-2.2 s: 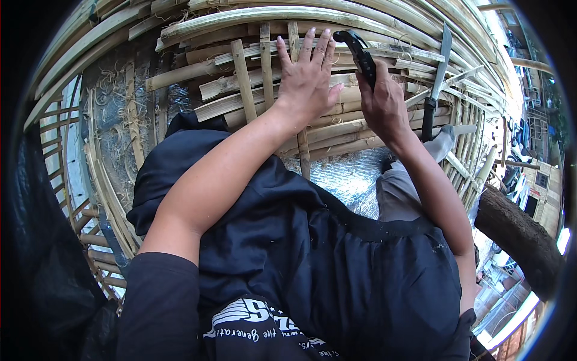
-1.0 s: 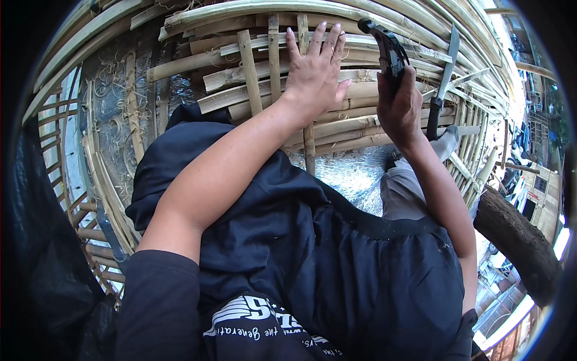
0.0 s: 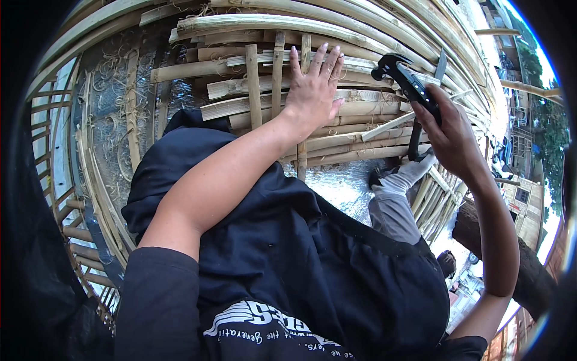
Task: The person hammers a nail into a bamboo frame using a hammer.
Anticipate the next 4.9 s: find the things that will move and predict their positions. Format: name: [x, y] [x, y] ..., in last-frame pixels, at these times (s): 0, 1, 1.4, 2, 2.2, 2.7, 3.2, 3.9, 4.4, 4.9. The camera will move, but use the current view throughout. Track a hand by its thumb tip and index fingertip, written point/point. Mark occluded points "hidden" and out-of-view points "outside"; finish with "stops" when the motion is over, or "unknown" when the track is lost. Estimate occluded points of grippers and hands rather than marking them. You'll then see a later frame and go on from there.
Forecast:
black multitool claw hammer: [410, 84] [369, 50] [366, 50] [368, 83] [357, 85] [369, 82] [358, 79] [371, 82] [360, 81] [359, 80]
left hand: [342, 100]/[342, 57] [333, 102]/[341, 61] [329, 99]/[339, 58] unknown
right hand: [416, 100]/[420, 93] [340, 51]/[355, 69] [339, 50]/[353, 66] [358, 89]/[358, 97] [346, 95]/[349, 100] [348, 94]/[357, 93] [347, 94]/[362, 86] [350, 93]/[368, 85] [348, 94]/[362, 88] [348, 90]/[352, 92]

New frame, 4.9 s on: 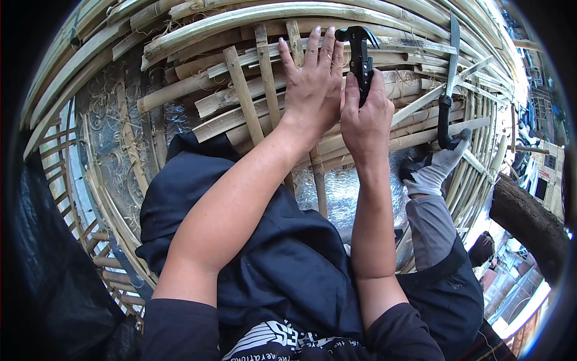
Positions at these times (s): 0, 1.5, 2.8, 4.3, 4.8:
left hand: [341, 82]/[338, 41] [322, 78]/[331, 53] [333, 45]/[324, 33] [332, 40]/[329, 41] [337, 40]/[328, 41]

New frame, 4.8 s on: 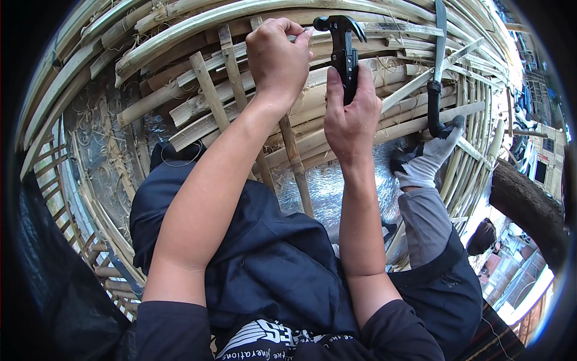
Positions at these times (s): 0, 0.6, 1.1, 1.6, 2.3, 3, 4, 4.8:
black multitool claw hammer: [344, 52] [333, 54] [358, 44] [348, 51] [329, 52] [361, 49] [356, 49] [366, 51]
right hand: [330, 72]/[340, 66] [326, 75]/[343, 57] [332, 72]/[350, 53] [327, 73]/[343, 58] [323, 75]/[340, 57] [325, 72]/[343, 59] [324, 72]/[343, 62] [325, 68]/[349, 56]

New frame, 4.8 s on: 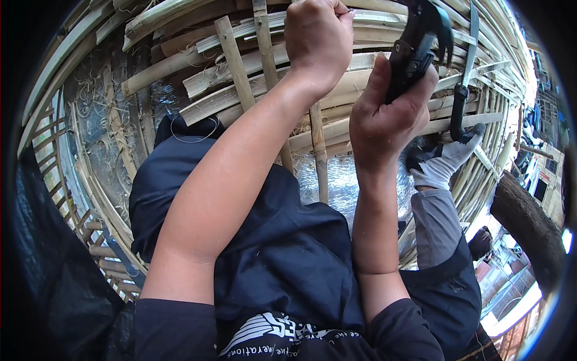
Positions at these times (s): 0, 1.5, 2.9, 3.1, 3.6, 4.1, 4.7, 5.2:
black multitool claw hammer: [415, 45] [388, 41] [415, 48] [415, 49] [395, 41] [384, 42] [399, 44] [402, 48]
right hand: [369, 54]/[395, 46] [366, 61]/[389, 53] [367, 59]/[389, 55] [377, 56]/[399, 55] [369, 57]/[391, 50] [365, 62]/[387, 56] stops

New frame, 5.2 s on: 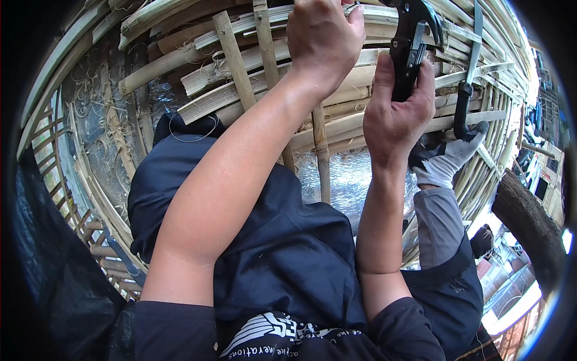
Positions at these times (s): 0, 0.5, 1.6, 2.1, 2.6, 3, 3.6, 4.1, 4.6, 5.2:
black multitool claw hammer: [409, 45] [385, 40] [378, 37] [388, 39] [400, 41] [398, 40] [409, 44] [427, 49] [434, 48] [384, 41]

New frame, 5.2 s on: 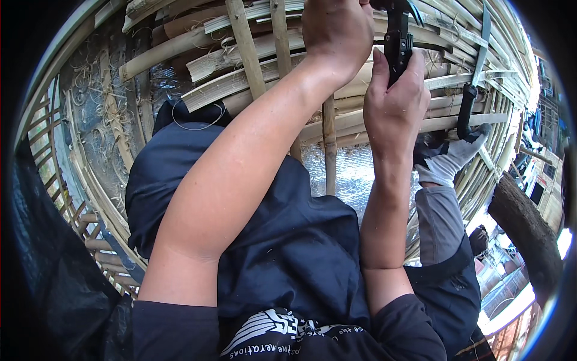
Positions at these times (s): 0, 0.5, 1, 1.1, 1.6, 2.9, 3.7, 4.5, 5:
black multitool claw hammer: [398, 38] [397, 37] [392, 36] [424, 45] [434, 45] [464, 60] [409, 39] [415, 37] [421, 39]
right hand: [384, 51]/[407, 54] [382, 46]/[407, 48] [380, 48]/[400, 53] [393, 51]/[414, 55] [396, 49]/[419, 57] [401, 48]/[420, 57] [376, 52]/[397, 53] [398, 50]/[416, 62] [394, 53]/[414, 55]

